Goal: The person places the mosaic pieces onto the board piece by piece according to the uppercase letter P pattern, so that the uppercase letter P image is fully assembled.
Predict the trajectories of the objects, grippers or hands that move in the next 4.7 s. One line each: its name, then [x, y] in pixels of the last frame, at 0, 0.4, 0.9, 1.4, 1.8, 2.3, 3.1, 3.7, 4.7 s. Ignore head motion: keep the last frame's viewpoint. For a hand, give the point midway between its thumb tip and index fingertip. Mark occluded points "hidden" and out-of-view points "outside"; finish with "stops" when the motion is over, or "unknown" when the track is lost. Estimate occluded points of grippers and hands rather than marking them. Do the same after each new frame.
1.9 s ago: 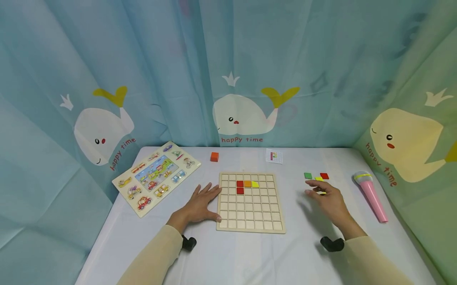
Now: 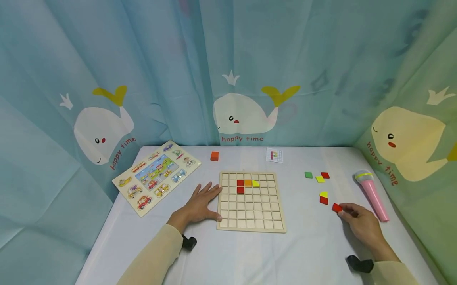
red square tile: [337, 208] [341, 206] [333, 200] [318, 193] [306, 189] [288, 186] [253, 187] [244, 194] [241, 197]
right hand: [351, 209] [355, 207] [346, 202] [331, 194] [318, 190] [300, 185] [263, 187] [253, 195] [250, 198]

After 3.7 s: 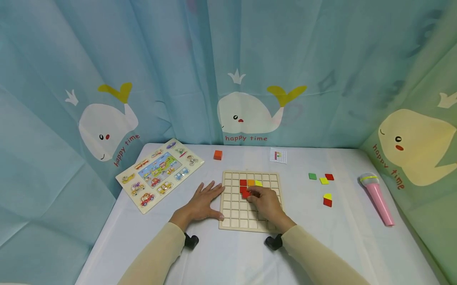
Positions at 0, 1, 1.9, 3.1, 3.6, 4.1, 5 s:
right hand: [256, 195] [253, 198] [272, 186] [340, 203] [339, 206] [334, 205] [334, 201]

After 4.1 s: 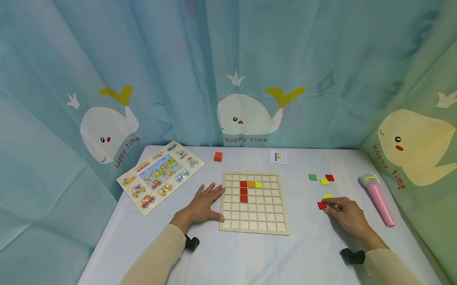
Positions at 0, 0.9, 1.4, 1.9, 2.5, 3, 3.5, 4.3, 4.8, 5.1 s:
red square tile: [322, 206] [321, 201] [317, 197] [305, 192] [284, 190] [266, 193] [250, 200] [244, 207] stops
right hand: [334, 206] [334, 202] [329, 198] [318, 192] [297, 189] [277, 194] [261, 201] [255, 207] stops

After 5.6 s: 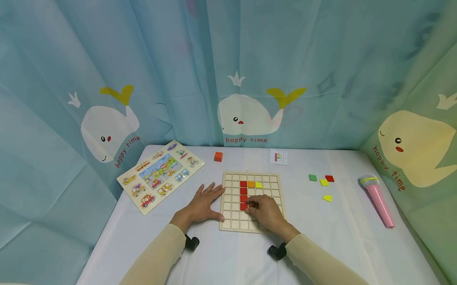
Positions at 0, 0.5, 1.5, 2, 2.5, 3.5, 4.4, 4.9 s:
red square tile: [329, 178] [329, 178] [329, 178] [329, 178] [330, 180] [331, 176] [316, 175] [303, 177]
right hand: [255, 207] [255, 205] [328, 170] [340, 176] [342, 179] [342, 177] [327, 175] [315, 178]

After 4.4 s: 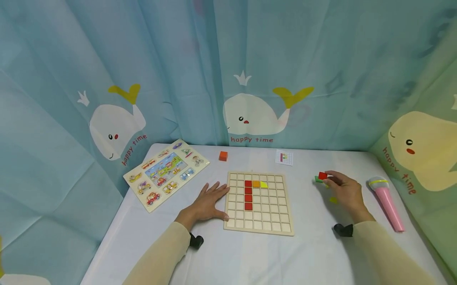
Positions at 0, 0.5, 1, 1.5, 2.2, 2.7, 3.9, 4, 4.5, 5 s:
red square tile: [323, 176] [309, 178] [294, 182] [282, 186] [269, 197] [254, 206] [250, 211] stops
right hand: [334, 176] [321, 179] [306, 183] [293, 188] [280, 198] [265, 208] [260, 212] [260, 212] [262, 209] [275, 197]

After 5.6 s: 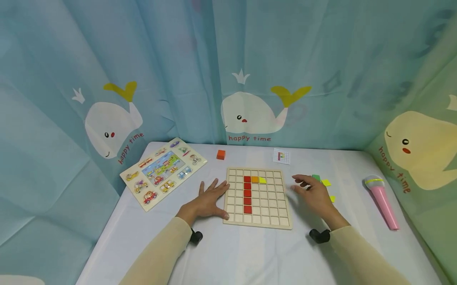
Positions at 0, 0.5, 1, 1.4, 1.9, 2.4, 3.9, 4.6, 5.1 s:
green square tile: [316, 177] [316, 177] [316, 177] [313, 179] [313, 181] [311, 176] [279, 184] [260, 190] [256, 194]
right hand: [302, 181] [324, 174] [326, 176] [324, 178] [324, 181] [323, 177] [290, 184] [271, 191] [267, 194]

